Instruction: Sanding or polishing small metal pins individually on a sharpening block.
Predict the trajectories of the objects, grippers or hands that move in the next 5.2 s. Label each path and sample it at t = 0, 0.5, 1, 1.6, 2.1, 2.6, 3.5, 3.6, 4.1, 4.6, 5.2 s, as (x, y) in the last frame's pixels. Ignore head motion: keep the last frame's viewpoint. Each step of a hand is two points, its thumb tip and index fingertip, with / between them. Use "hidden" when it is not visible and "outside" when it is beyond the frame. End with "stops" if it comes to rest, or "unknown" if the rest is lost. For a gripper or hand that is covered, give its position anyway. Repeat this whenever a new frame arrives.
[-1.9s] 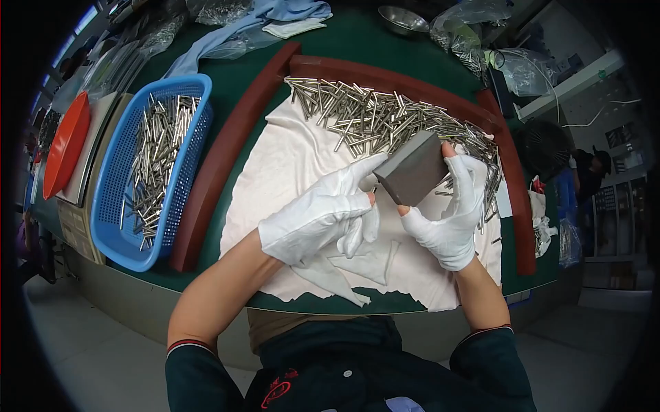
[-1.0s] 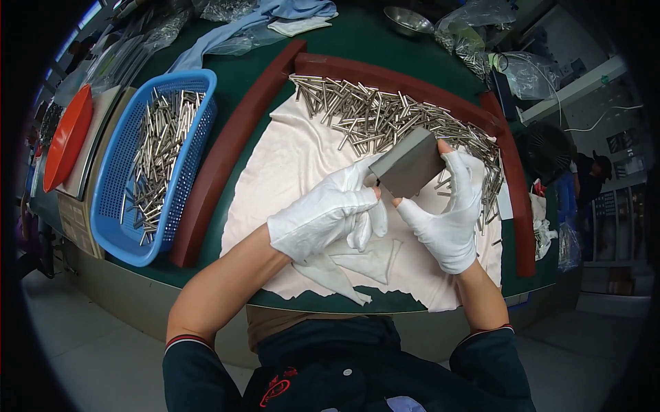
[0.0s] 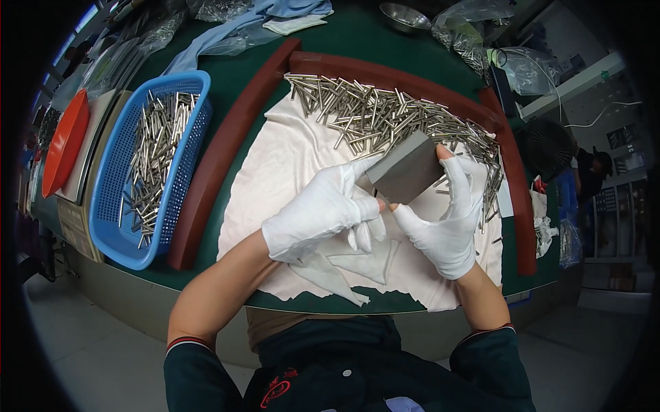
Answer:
gray sharpening block: (405, 169) (398, 172) (406, 167) (445, 153) (506, 132) (494, 126) (498, 126) (496, 126) (482, 130) (470, 138) (417, 160)
small metal pin: (375, 192) (370, 196) (375, 189) (336, 133) (253, 135) hidden hidden hidden hidden hidden hidden
small metal pin: hidden hidden hidden hidden hidden hidden hidden hidden (367, 140) (334, 148) (362, 163)
left hand: (378, 210)/(386, 174) (377, 210)/(384, 170) (379, 196)/(379, 156) (335, 158)/(334, 121) (230, 142)/(233, 128) (111, 168)/(110, 158) (419, 136)/(415, 134) (422, 140)/(415, 135) (357, 150)/(360, 157) (324, 156)/(332, 154) (364, 187)/(358, 142)
right hand: (398, 203)/(433, 144) (394, 208)/(430, 148) (394, 205)/(441, 145) (428, 183)/(480, 138) (484, 140)/(527, 137) (477, 135)/(509, 132) (480, 133)/(511, 132) (479, 132)/(509, 132) (468, 141)/(497, 131) (459, 151)/(489, 132) (409, 198)/(449, 138)

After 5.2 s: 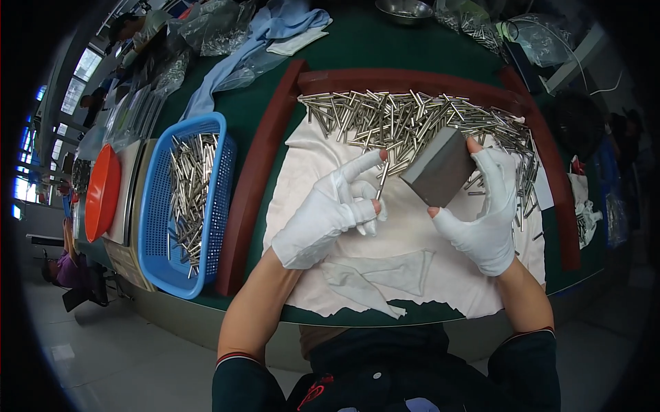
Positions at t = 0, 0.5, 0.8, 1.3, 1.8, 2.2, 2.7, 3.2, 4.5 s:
gray sharpening block: (438, 168) (423, 181) (419, 181) (416, 181) (417, 181) (426, 187) (429, 189) (431, 187) (428, 178)
small metal pin: (383, 179) (393, 189) (394, 211) (396, 215) (403, 217) (391, 210) (394, 206) (394, 210) hidden
left hand: (385, 207)/(378, 156) (390, 218)/(391, 171) (401, 229)/(404, 189) (399, 232)/(406, 190) (403, 235)/(401, 195) (398, 227)/(397, 190) (393, 226)/(401, 185) (399, 232)/(404, 190) (413, 241)/(425, 211)
right hand: (437, 206)/(467, 139) (428, 219)/(444, 150) (421, 219)/(445, 145) (416, 220)/(445, 146) (415, 223)/(444, 149) (424, 225)/(451, 156) (419, 225)/(457, 156) (420, 222)/(461, 160) (412, 222)/(465, 152)

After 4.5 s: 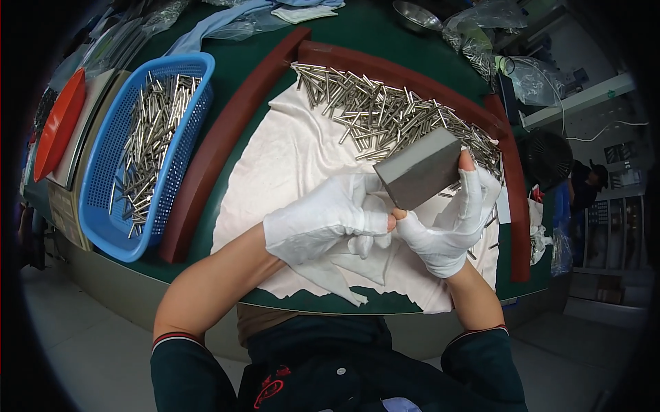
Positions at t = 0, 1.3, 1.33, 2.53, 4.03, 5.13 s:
gray sharpening block: (419, 169) (422, 183) (423, 184) (419, 174) (420, 169) (405, 176)
small metal pin: hidden (384, 193) (386, 196) (384, 192) (378, 169) hidden
left hand: (398, 225)/(405, 201) (385, 209)/(388, 172) (389, 212)/(391, 174) (391, 202)/(393, 169) (376, 191)/(381, 151) (364, 204)/(362, 164)
right hand: (388, 210)/(463, 152) (401, 212)/(465, 165) (400, 211)/(465, 163) (401, 209)/(458, 152) (411, 201)/(448, 147) (392, 211)/(434, 150)

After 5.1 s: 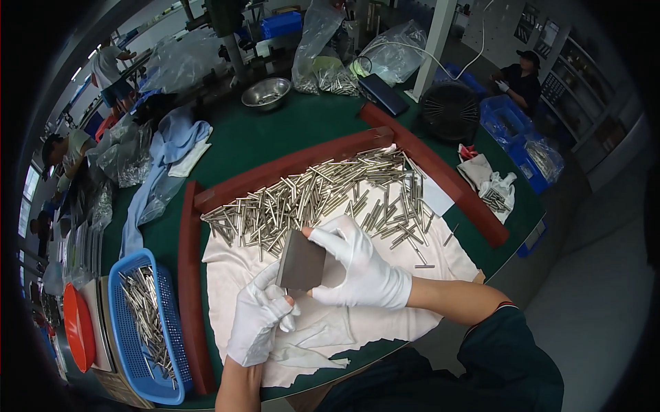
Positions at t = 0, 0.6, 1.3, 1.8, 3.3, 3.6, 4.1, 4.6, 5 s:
gray sharpening block: (301, 262) (310, 259) (327, 241) (320, 239) (319, 250) (318, 254) (310, 259) (317, 239) (310, 247)
left hand: (290, 298)/(281, 264) (301, 298)/(299, 263) (307, 293)/(305, 249) (308, 293)/(303, 250) (309, 303)/(310, 259) (309, 305)/(310, 261) (308, 301)/(299, 259) (291, 293)/(279, 256) (294, 295)/(282, 256)
right hand: (317, 287)/(304, 230) (328, 285)/(313, 229) (346, 265)/(331, 219) (337, 265)/(321, 209) (344, 267)/(318, 220) (344, 271)/(313, 224) (333, 277)/(313, 236) (333, 263)/(319, 216) (332, 270)/(310, 219)

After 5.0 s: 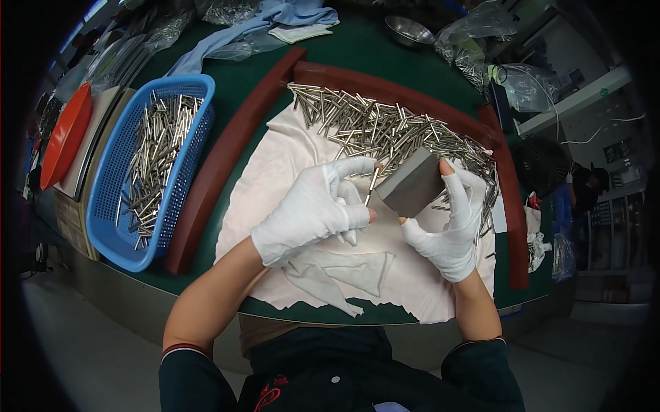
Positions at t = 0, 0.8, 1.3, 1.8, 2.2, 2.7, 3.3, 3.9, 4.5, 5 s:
gray sharpening block: (410, 183) (409, 184) (412, 183) (452, 167) (466, 159) (502, 149) (508, 148) (500, 146) (467, 157) (444, 165)
small metal pin: (371, 187) (372, 183) (374, 186) (335, 143) (286, 128) hidden hidden hidden hidden hidden
small metal pin: hidden hidden hidden hidden hidden hidden hidden hidden (354, 143) (333, 153)
left hand: (370, 218)/(367, 173) (369, 208)/(369, 168) (374, 206)/(372, 166) (321, 162)/(325, 136) (260, 139)/(262, 132) (122, 204)/(122, 194) (388, 172)/(393, 170) (421, 154)/(418, 151) (346, 151)/(356, 148) (326, 167)/(338, 154)
right hand: (405, 217)/(441, 159) (402, 217)/(438, 157) (405, 215)/(442, 157) (435, 195)/(481, 152) (445, 183)/(494, 148) (489, 158)/(515, 151) (503, 155)/(510, 151) (495, 155)/(503, 150) (462, 171)/(480, 150) (435, 184)/(460, 153)

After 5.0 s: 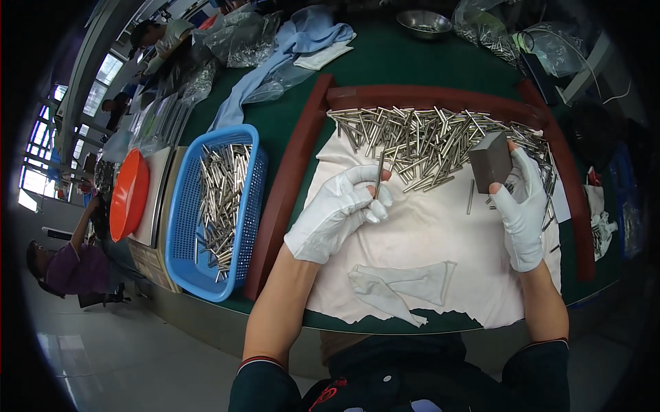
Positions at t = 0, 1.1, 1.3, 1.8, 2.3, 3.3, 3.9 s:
gray sharpening block: (491, 162) (454, 194) (453, 194) (450, 199) (443, 196) (466, 189) (468, 188)
small metal pin: (378, 175) (413, 199) (413, 197) (419, 207) (411, 217) hidden hidden
left hand: (374, 190)/(384, 174) (409, 221)/(408, 182) (409, 220)/(406, 181) (419, 229)/(421, 189) (419, 232)/(421, 191) (433, 238)/(449, 205) (432, 232)/(444, 199)
right hand: (484, 184)/(505, 144) (455, 228)/(478, 164) (454, 228)/(478, 164) (451, 234)/(469, 167) (445, 233)/(468, 164) (458, 221)/(488, 164) (462, 221)/(490, 162)

